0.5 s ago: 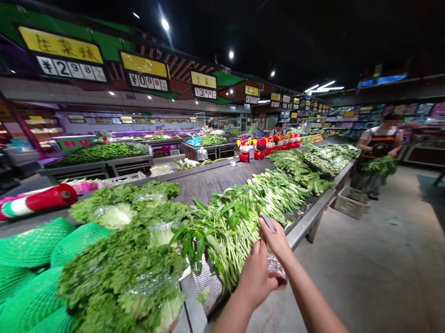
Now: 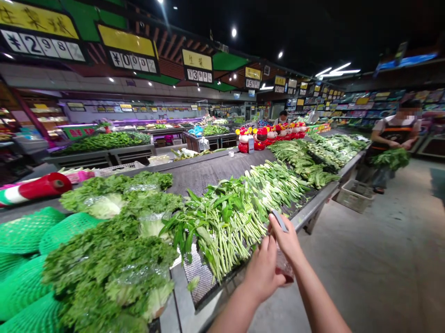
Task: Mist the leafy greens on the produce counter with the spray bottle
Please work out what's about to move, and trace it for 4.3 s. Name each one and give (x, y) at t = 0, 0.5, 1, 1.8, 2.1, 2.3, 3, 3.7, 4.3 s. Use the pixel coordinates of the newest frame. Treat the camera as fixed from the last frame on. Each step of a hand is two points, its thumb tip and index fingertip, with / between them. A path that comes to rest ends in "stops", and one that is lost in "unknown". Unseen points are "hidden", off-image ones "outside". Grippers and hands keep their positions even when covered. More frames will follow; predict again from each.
clear spray bottle with grey trigger: (282, 252) (307, 264) (323, 263) (296, 205) (294, 196) (293, 197) (304, 193) (317, 187) (320, 184)
left hand: (288, 280)/(280, 236) (321, 294)/(300, 247) (339, 293)/(315, 247) (302, 223)/(291, 197) (299, 212)/(290, 189) (299, 213)/(290, 191) (311, 207)/(299, 187) (324, 201)/(310, 182) (328, 196)/(312, 179)
right hand: (271, 216)/(270, 226) (291, 229)/(288, 238) (305, 229)/(301, 237) (285, 184)/(285, 192) (284, 177)/(282, 181) (284, 178)/(284, 185) (294, 176)/(291, 178) (307, 173)/(306, 179) (310, 169)/(308, 175)

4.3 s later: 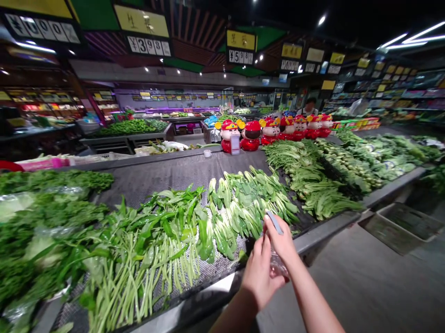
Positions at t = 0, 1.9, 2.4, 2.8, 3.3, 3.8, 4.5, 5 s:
clear spray bottle with grey trigger: (276, 251) (314, 213) (329, 207) (335, 207) (334, 207) (340, 215) (347, 236) (346, 242)
left hand: (284, 280)/(269, 234) (319, 230)/(308, 203) unknown
right hand: (266, 217)/(264, 224) (307, 187)/(306, 196) (315, 190)/(312, 188) (327, 182)/(318, 182) (322, 184)/(314, 183) (325, 192)/(321, 199) (330, 209)/(324, 215) (327, 215)/(322, 221)

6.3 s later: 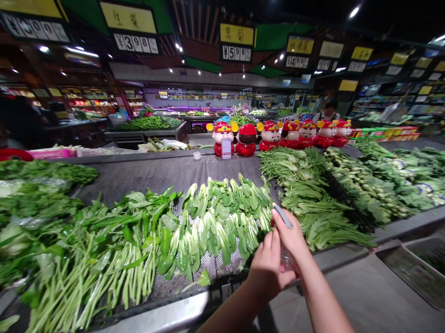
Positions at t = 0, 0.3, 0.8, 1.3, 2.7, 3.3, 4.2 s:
clear spray bottle with grey trigger: (285, 245) (273, 248) (258, 259) (253, 291) outside outside (202, 303)
left hand: (294, 275)/(279, 229) (281, 277)/(267, 230) (269, 297)/(257, 241) outside/(250, 263) outside/(250, 325) outside/(238, 330) outside/(194, 273)
right hand: (274, 212)/(273, 222) (263, 213)/(260, 215) (249, 223)/(248, 230) (246, 245)/(244, 257) (244, 294)/(244, 293) (225, 301)/(234, 275) (212, 246)/(212, 255)

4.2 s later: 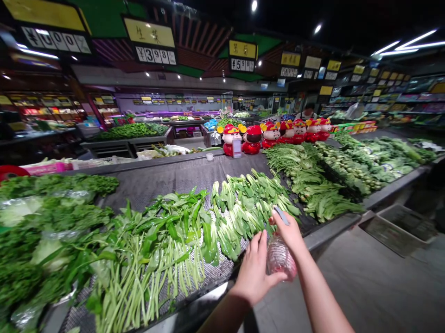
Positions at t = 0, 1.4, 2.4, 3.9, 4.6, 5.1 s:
clear spray bottle with grey trigger: (280, 249) (261, 257) (252, 271) (282, 306) (262, 305) (248, 269)
left hand: (285, 280)/(266, 232) (272, 288)/(250, 242) (265, 305)/(241, 254) outside/(272, 283) outside/(254, 285) (262, 304)/(239, 251)
right hand: (273, 212)/(271, 221) (252, 219)/(251, 230) (241, 231)/(239, 237) (271, 254)/(270, 270) (248, 255)/(250, 271) (237, 228)/(236, 235)

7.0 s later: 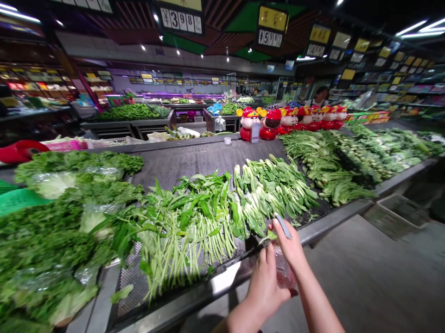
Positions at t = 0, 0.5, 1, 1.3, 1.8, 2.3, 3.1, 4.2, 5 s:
clear spray bottle with grey trigger: (284, 260) (295, 274) (313, 287) (315, 295) (320, 327) (304, 322) (273, 316) (252, 296) (252, 304)
left hand: (294, 295)/(272, 243) (310, 316)/(284, 255) (336, 332)/(297, 264) outside/(299, 271) outside/(299, 297) outside/(287, 293) outside/(259, 288) outside/(240, 272) outside/(241, 276)
right hand: (275, 222)/(270, 225) (287, 232)/(282, 238) (299, 239)/(294, 246) (301, 247)/(291, 241) (302, 270)/(297, 281) (288, 269)/(280, 263) (259, 263)/(256, 256) (239, 250)/(237, 247) (240, 254)/(238, 254)

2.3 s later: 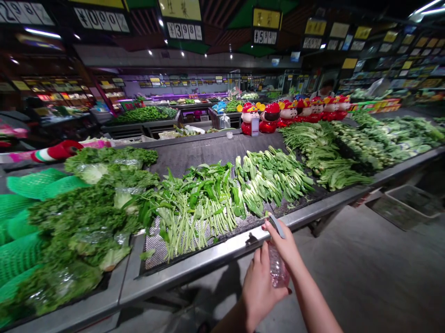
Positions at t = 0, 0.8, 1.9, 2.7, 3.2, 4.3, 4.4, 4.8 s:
clear spray bottle with grey trigger: (277, 257) (254, 251) (239, 238) (239, 242) (251, 242) (264, 273) (263, 273) (250, 252)
left hand: (288, 291)/(268, 241) (264, 287)/(246, 237) (247, 269)/(233, 227) (247, 275)/(233, 228) (257, 276)/(244, 228) (280, 303)/(253, 257) (280, 305)/(252, 259) (267, 282)/(239, 240)
right hand: (268, 223)/(264, 222) (245, 217)/(245, 216) (229, 206)/(229, 208) (230, 209)/(230, 212) (245, 208)/(244, 211) (250, 234)/(251, 247) (248, 236)/(247, 244) (234, 221)/(233, 222)

